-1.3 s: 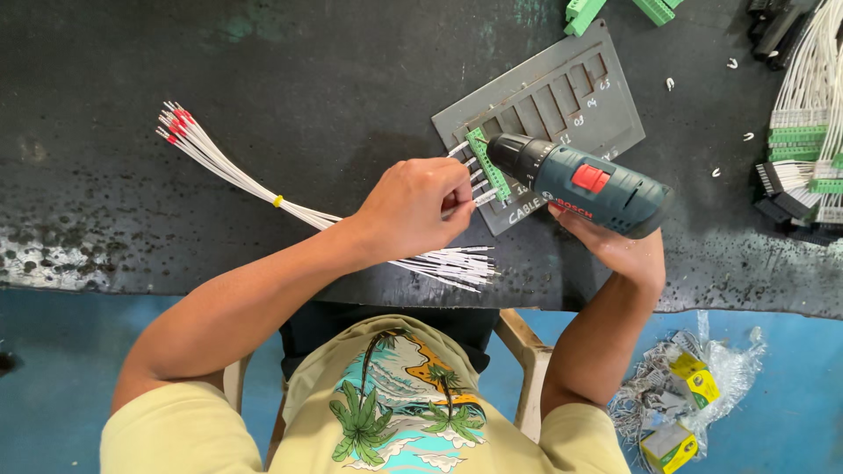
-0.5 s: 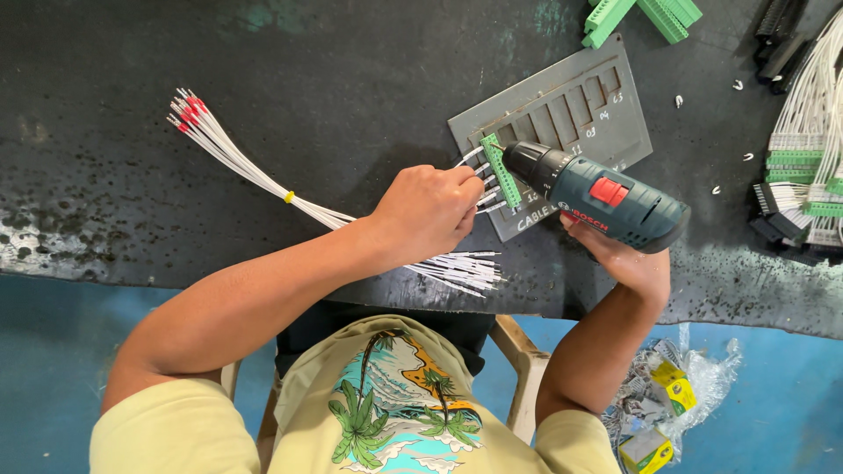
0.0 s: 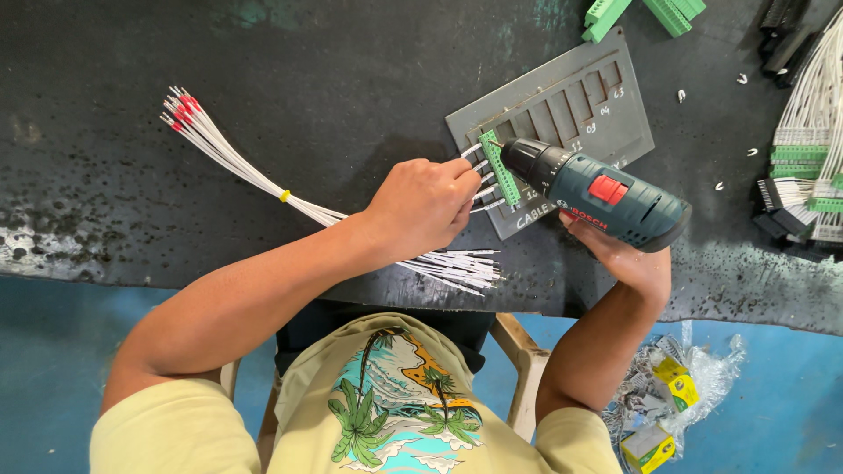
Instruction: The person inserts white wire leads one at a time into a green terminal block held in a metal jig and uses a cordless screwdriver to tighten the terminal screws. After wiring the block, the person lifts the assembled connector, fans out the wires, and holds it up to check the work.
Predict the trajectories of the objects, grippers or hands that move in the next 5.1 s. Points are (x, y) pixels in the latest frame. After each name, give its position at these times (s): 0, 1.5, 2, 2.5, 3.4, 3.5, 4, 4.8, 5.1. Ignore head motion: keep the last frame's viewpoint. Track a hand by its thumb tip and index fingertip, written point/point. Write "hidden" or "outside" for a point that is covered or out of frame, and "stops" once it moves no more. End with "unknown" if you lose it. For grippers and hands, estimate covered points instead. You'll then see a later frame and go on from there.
Bosch cordless screwdriver: (602, 196) (607, 203) (625, 233) (625, 225) (622, 219) (624, 224) (618, 223) (618, 231) (615, 231)
left hand: (464, 203)/(459, 196) (476, 192)/(475, 183) (475, 194)/(477, 185) (475, 199)/(477, 186) (483, 246)/(479, 237) (476, 262)/(474, 248) (466, 265)/(461, 258) (486, 250)/(478, 239) (478, 244)/(484, 237)
right hand: (568, 220)/(580, 200) (572, 227)/(588, 202) (591, 255)/(600, 240) (596, 260)/(608, 239) (597, 250)/(596, 224) (583, 245)/(592, 222) (577, 241)/(588, 219) (583, 247)/(598, 223) (581, 247)/(598, 219)

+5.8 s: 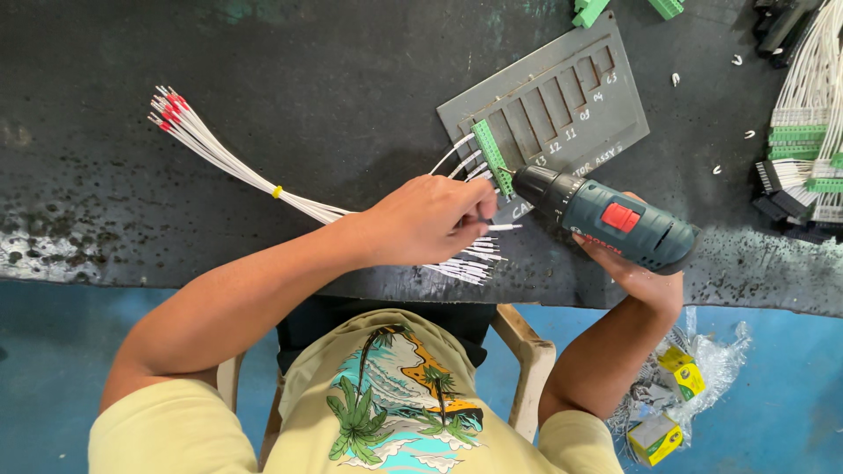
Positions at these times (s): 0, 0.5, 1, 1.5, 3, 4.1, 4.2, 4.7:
Bosch cordless screwdriver: (613, 221) (610, 225) (610, 227) (614, 227) (616, 228) (635, 247) (638, 247) (624, 227)
left hand: (477, 230)/(475, 216) (491, 235)/(489, 229) (486, 229)/(483, 225) (474, 211)/(464, 202) (466, 204)/(462, 202) (470, 204)/(474, 200) stops
right hand: (579, 237)/(596, 212) (578, 239)/(591, 223) (576, 239)/(590, 225) (578, 239)/(592, 226) (578, 241)/(595, 227) (598, 267)/(609, 252) (600, 270)/(610, 253) (628, 254)/(634, 216)

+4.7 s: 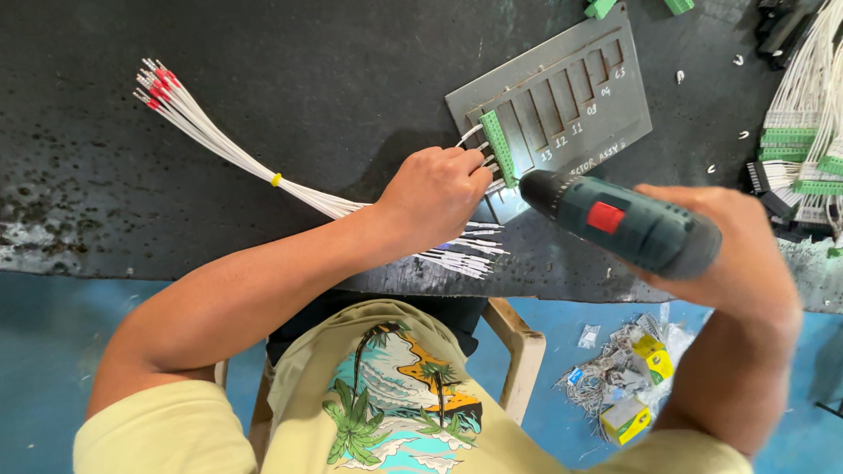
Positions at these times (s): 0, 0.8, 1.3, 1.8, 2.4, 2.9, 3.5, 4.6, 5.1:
left hand: (465, 195)/(468, 193) (465, 223)/(466, 219) (466, 205)/(464, 199) (456, 208)/(455, 202) (462, 197)/(453, 195) (460, 197)/(455, 195) (461, 195)/(461, 190) (475, 188)/(472, 187) (468, 195)/(469, 192)
right hand: (622, 249)/(629, 213) (585, 242)/(596, 227) (577, 242)/(586, 225) (580, 246)/(590, 220) (581, 247)/(591, 223) (584, 247)/(597, 218) (585, 248)/(598, 223) (586, 256)/(597, 237) (620, 253)/(621, 218)

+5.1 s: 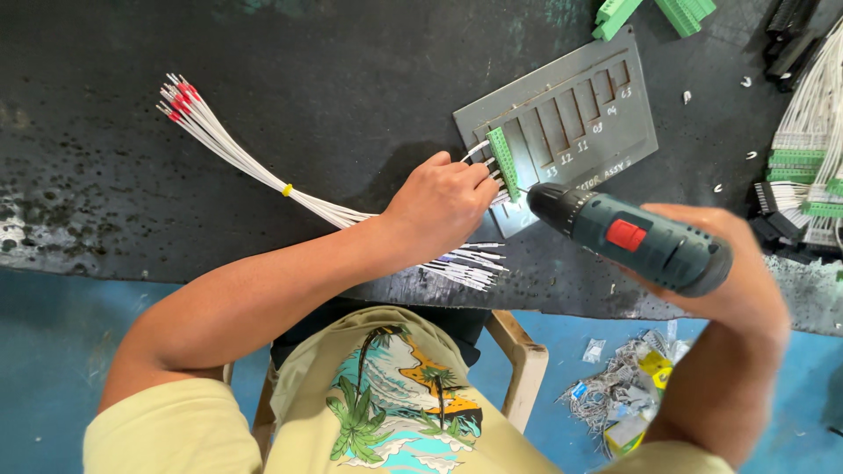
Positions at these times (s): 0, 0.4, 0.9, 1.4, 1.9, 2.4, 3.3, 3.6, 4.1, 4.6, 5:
Bosch cordless screwdriver: (628, 237) (615, 235) (628, 240) (627, 237) (615, 241) (623, 242) (633, 245) (634, 247) (631, 246) (592, 195) (580, 163)
left hand: (474, 207)/(475, 204) (476, 207)/(472, 206) (473, 248)/(476, 240) (482, 249)/(475, 239) (489, 251)/(482, 243) (490, 244)/(488, 241) (450, 174)/(446, 168) (449, 169)/(448, 160) (452, 165)/(460, 157) (457, 163)/(457, 155) (452, 161)/(451, 156)
right hand: (624, 269)/(626, 234) (653, 283)/(633, 204) (610, 269)/(609, 240) (589, 249)/(601, 229) (582, 253)/(596, 225) (587, 254)/(601, 226) (594, 255)/(609, 230) (594, 255)/(610, 229) (591, 263)/(601, 251) (567, 221)/(574, 206) (591, 199)/(605, 174)

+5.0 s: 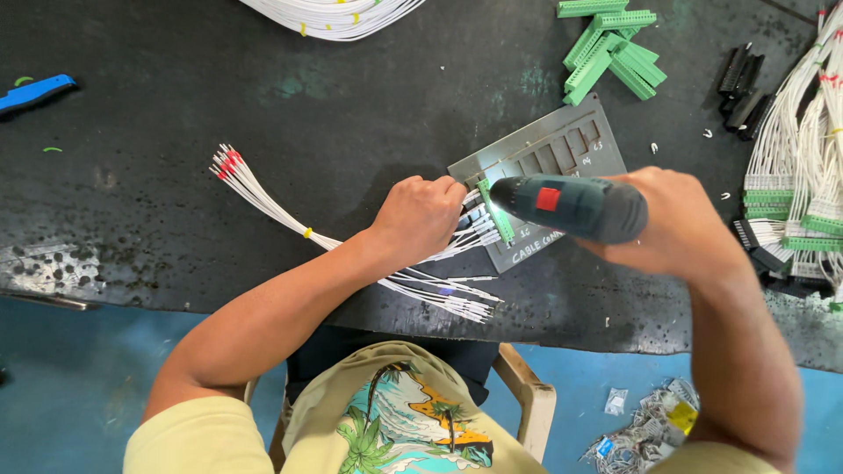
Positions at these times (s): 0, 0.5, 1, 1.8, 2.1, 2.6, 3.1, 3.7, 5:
Bosch cordless screwdriver: (568, 207) (573, 206) (581, 229) (584, 236) (582, 239) (579, 241) (583, 241) (586, 245) (587, 254)
left hand: (453, 209)/(453, 204) (464, 225)/(463, 219) (466, 300)/(467, 289) (461, 285)/(466, 279) (474, 269)/(465, 264) (462, 259)/(462, 258) (468, 263)/(464, 261) (466, 245)/(460, 243) (476, 240)/(474, 243)
right hand: (581, 239)/(592, 216) (576, 239)/(596, 221) (552, 251)/(561, 232) (558, 256)/(567, 241) (555, 257)/(566, 233) (554, 260)/(566, 233) (556, 259)/(569, 236) (558, 261)/(569, 241) (560, 273)/(568, 258)

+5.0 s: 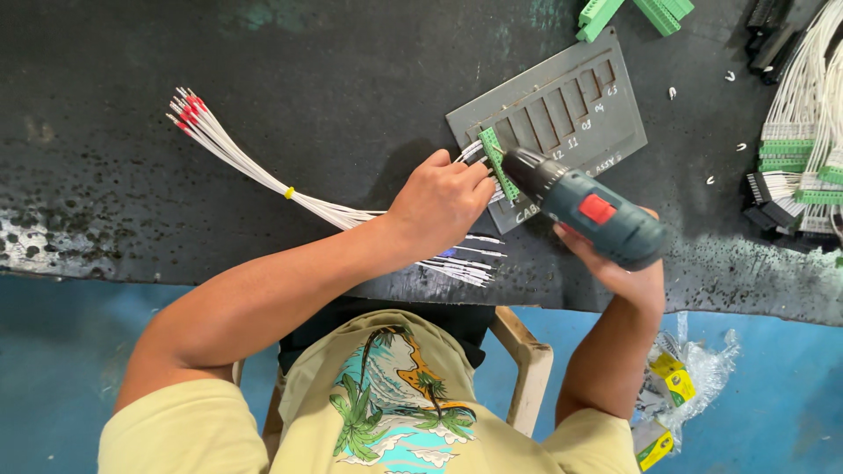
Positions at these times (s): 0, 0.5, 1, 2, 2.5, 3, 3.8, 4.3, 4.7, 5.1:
Bosch cordless screwdriver: (590, 211) (618, 238) (620, 227) (603, 208) (627, 222) (629, 223) (626, 229) (619, 187) (609, 174) (598, 149)
left hand: (474, 198)/(471, 201) (476, 197)/(473, 200) (473, 198)/(473, 199) (470, 201)/(472, 199) (465, 247)/(467, 242) (456, 154)/(440, 152) (452, 150)/(453, 144) (462, 156)/(469, 146) (471, 162)/(496, 142) (468, 167)/(496, 148)
right hand: (561, 231)/(569, 216) (584, 261)/(595, 243) (607, 260)/(606, 235) (638, 231)/(615, 170) (604, 252)/(602, 228) (594, 242)/(604, 221) (594, 247)/(602, 230) (578, 215)/(589, 195) (575, 206)/(583, 180) (602, 192)/(613, 152)

